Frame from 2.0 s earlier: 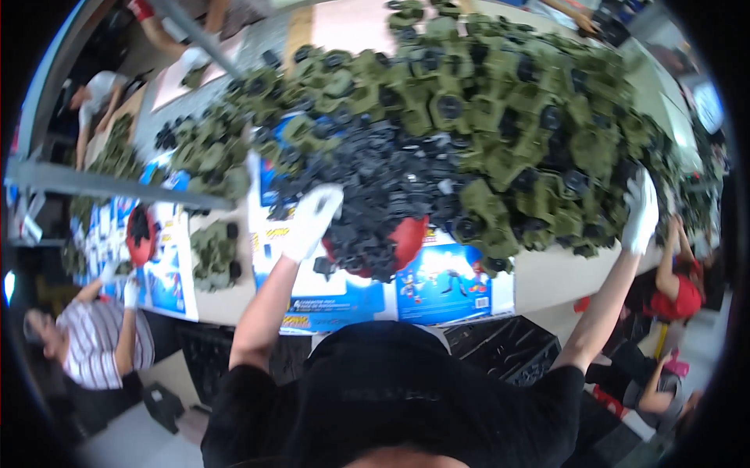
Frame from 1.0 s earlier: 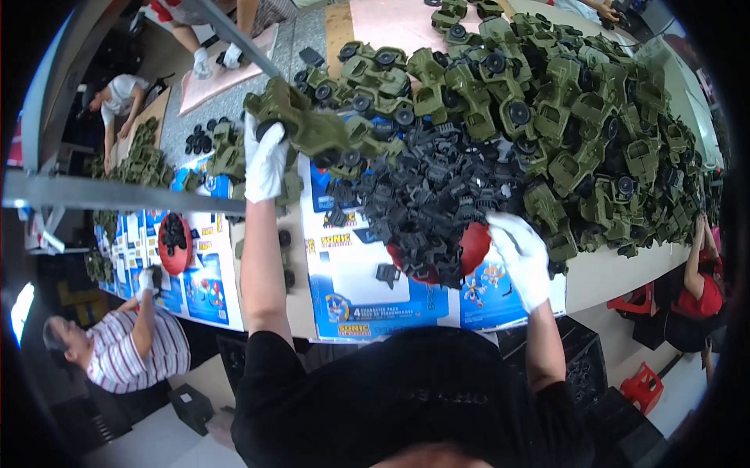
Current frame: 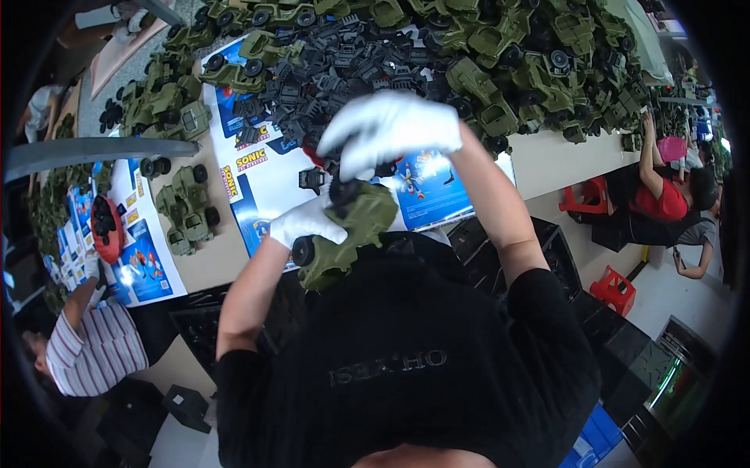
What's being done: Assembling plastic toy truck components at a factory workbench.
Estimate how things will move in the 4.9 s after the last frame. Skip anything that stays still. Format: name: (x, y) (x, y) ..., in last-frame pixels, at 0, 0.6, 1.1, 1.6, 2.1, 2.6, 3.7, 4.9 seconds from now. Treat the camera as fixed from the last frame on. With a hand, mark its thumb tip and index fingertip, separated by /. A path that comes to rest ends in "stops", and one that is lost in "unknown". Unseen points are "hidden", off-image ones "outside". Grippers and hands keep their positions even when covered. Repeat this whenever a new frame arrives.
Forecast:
olive green toy truck: (346, 232) (348, 194) (369, 221) (381, 234) (384, 230) (387, 227) (420, 229) (453, 199)
black plastic grille piece: hidden (425, 117) (410, 145) (413, 131) (412, 133) (408, 136) (409, 145) (408, 197)
left hand: (339, 237)/(364, 175) (329, 163)/(378, 168) (361, 185)/(383, 163) (365, 189)/(398, 171) (368, 182)/(403, 179) (367, 182)/(401, 175) (404, 175)/(389, 119) (433, 201)/(400, 114)
right hand: (362, 161)/(344, 133) (427, 102)/(403, 96) (411, 166)/(397, 108) (437, 145)/(398, 121) (432, 146)/(403, 133) (429, 155)/(399, 124) (406, 194)/(423, 126) (405, 236)/(445, 158)

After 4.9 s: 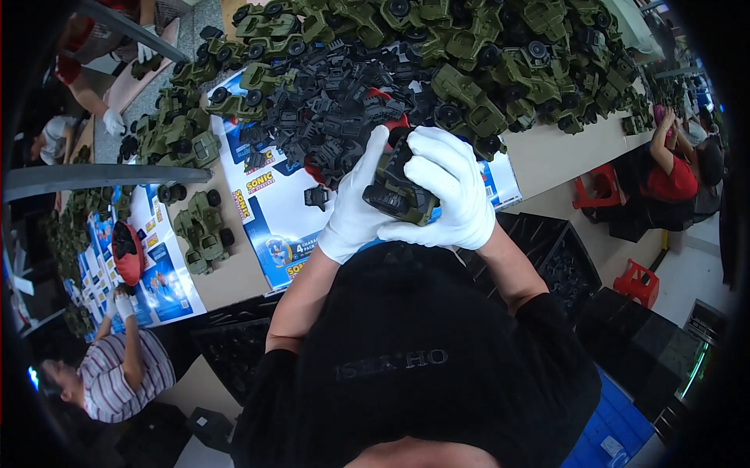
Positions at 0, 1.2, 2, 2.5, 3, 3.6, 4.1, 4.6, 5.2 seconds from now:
olive green toy truck: (404, 187) (395, 196) (391, 202) (375, 232) (382, 251) (390, 255) (388, 246) (372, 251) (383, 274)
black plastic grille piece: (389, 200) (427, 169) (422, 181) (410, 181) (436, 222) (438, 223) (430, 212) (408, 226) (419, 267)
left hand: (420, 203)/(377, 126) (394, 200)/(380, 142) (421, 223)/(396, 156) (410, 232)/(412, 179) (413, 259)/(419, 201) (411, 257)/(418, 205) (414, 266)/(392, 173) (382, 256)/(415, 211) (388, 294)/(422, 240)
right hand: (392, 237)/(406, 156) (424, 192)/(410, 143) (408, 201)/(398, 155) (418, 204)/(388, 159) (452, 262)/(422, 209) (442, 246)/(418, 208) (411, 203)/(411, 198) (411, 218)/(399, 212) (414, 267)/(415, 252)

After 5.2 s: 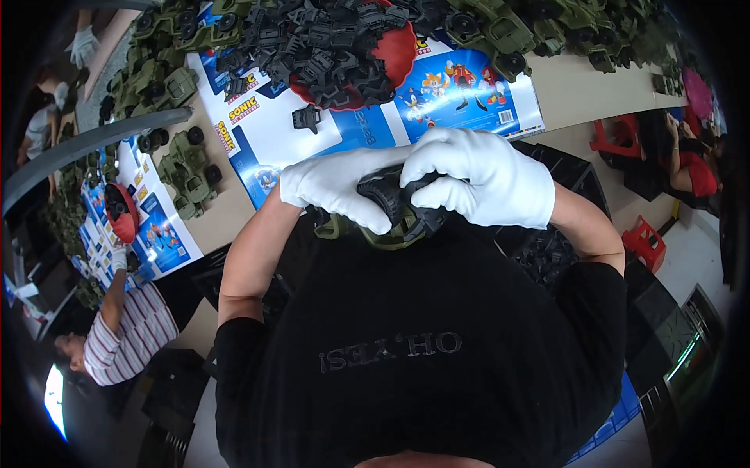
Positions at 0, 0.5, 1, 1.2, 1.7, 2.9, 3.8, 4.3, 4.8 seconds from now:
olive green toy truck: (381, 213) (387, 222) (379, 214) (371, 192) (352, 121) (372, 153) (369, 143) (365, 169) (380, 168)
black plastic grille piece: (427, 205) (421, 222) (411, 228) (405, 194) (394, 129) (422, 143) (402, 133) (391, 128) hidden
left hand: (387, 237)/(431, 169) (386, 248)/(444, 182) (370, 251)/(426, 189) (361, 236)/(418, 143) (381, 160)/(366, 87) (415, 167)/(379, 100) (400, 133)/(366, 74) (392, 177)/(375, 89) (408, 183)/(374, 109)
right hand: (421, 207)/(422, 187) (437, 223)/(444, 207) (419, 214)/(415, 195) (410, 188)/(385, 153) (419, 75)/(386, 84) (427, 91)/(409, 116) (337, 25)/(355, 71) (394, 148)/(377, 114) (347, 85)/(340, 84)

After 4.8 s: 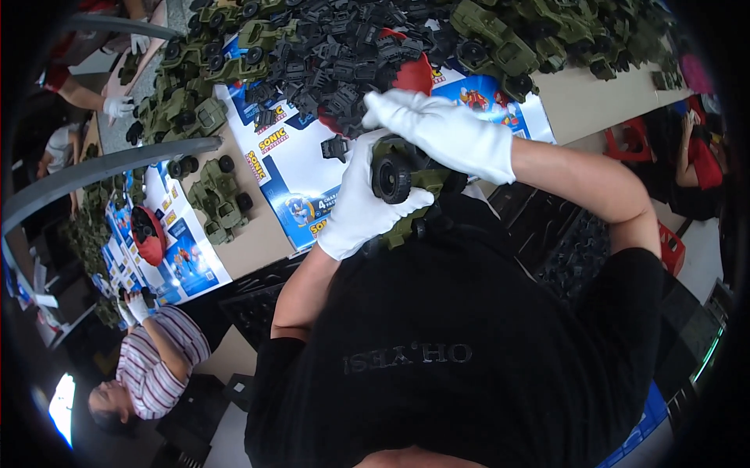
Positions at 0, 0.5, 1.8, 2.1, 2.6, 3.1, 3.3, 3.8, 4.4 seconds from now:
olive green toy truck: (408, 190) (400, 198) (380, 160) (450, 125) hidden hidden hidden hidden hidden
black plastic grille piece: hidden hidden (367, 83) (420, 48) hidden hidden hidden hidden hidden
olive green toy truck: (227, 193) (227, 193) (227, 193) (227, 193) (227, 193) (227, 193) (219, 177) (281, 200) (300, 203)
left hand: (433, 202)/(398, 136) (430, 222)/(393, 141) (355, 118)/(387, 97) (418, 73)/(447, 64) (478, 76)/(475, 69) (349, 140)/(345, 136) (253, 163)/(238, 173) (289, 189)/(277, 207) (308, 182)/(264, 193)
right hand: (375, 115)/(367, 115) (368, 118)/(365, 142) (435, 157)/(426, 95) (496, 160)/(458, 138) unknown

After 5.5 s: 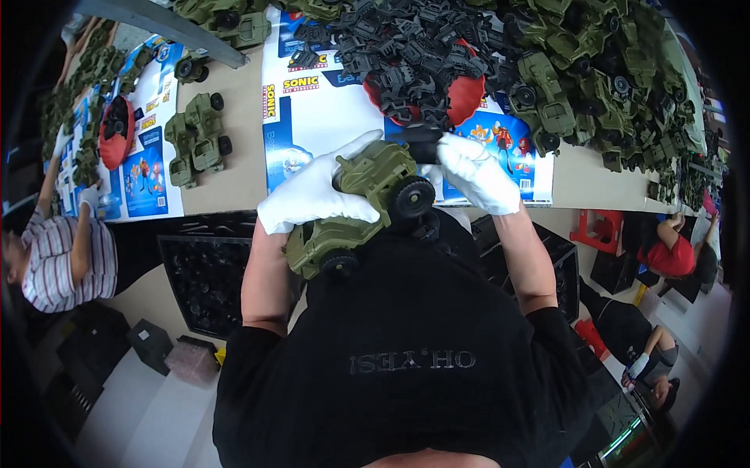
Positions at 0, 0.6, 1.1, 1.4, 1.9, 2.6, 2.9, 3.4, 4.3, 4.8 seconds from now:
olive green toy truck: (355, 208) (358, 213) (359, 213) (373, 193) (393, 196) (408, 192) (403, 174) (371, 171) (514, 114) (696, 113)
black plastic grille piece: (420, 144) (417, 144) (420, 154) (425, 155) (442, 189) (430, 187) (425, 186) (394, 90) hidden hidden
left hand: (379, 219)/(379, 138) (393, 211)/(378, 140) (393, 227)/(383, 140) (391, 219)/(380, 131) (378, 205)/(415, 154) (390, 186)/(420, 147) (395, 186)/(399, 127) (374, 170)/(383, 135) (488, 93)/(473, 87) (420, 128)/(418, 121)
right hand: (441, 152)/(416, 139) (429, 161)/(412, 130) (437, 167)/(421, 157) (417, 129)/(427, 152) (410, 140)/(403, 123) (453, 131)/(426, 155) (468, 145)/(429, 141) (403, 180)/(417, 61) (498, 172)/(527, 121) (703, 120)/(697, 129)

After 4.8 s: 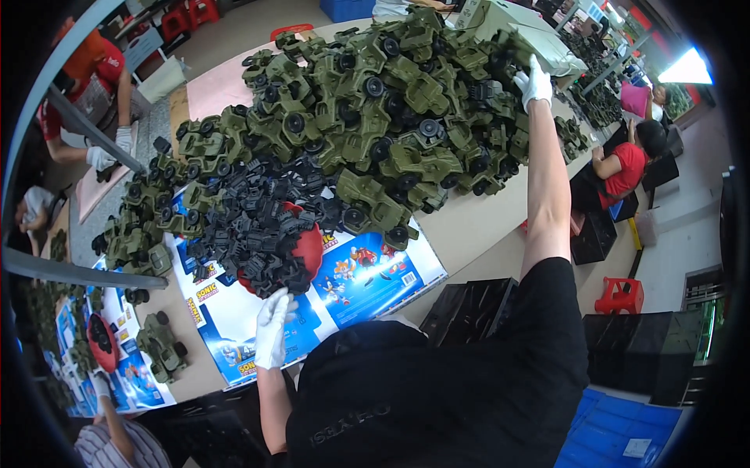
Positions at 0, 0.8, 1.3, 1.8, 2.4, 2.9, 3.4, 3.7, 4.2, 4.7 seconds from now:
olive green toy truck: (165, 342) (165, 345) (206, 362) (244, 355) (280, 345) (279, 349) (283, 347) (288, 338) (300, 351) (291, 281)
black plastic grille piece: hidden hidden hidden (286, 219) (294, 286) (299, 272) (303, 276) (311, 291) (339, 331) (282, 232)
left hand: (283, 301)/(285, 292) (184, 339)/(171, 353) (216, 350)/(181, 355) (256, 341)/(236, 316) (303, 339)/(291, 296) (302, 335)/(291, 298) (306, 335)/(289, 299) (318, 345)/(285, 294) (301, 351)/(300, 319) (326, 283)/(276, 244)
right hand: (527, 54)/(534, 66) (385, 232)/(381, 224) (304, 262)/(303, 250) (287, 221)/(290, 211) (295, 270)/(284, 270) (305, 251)/(296, 269) (309, 265)/(300, 271) (295, 268)/(300, 283) (301, 293)/(297, 290) (314, 297)/(314, 260)

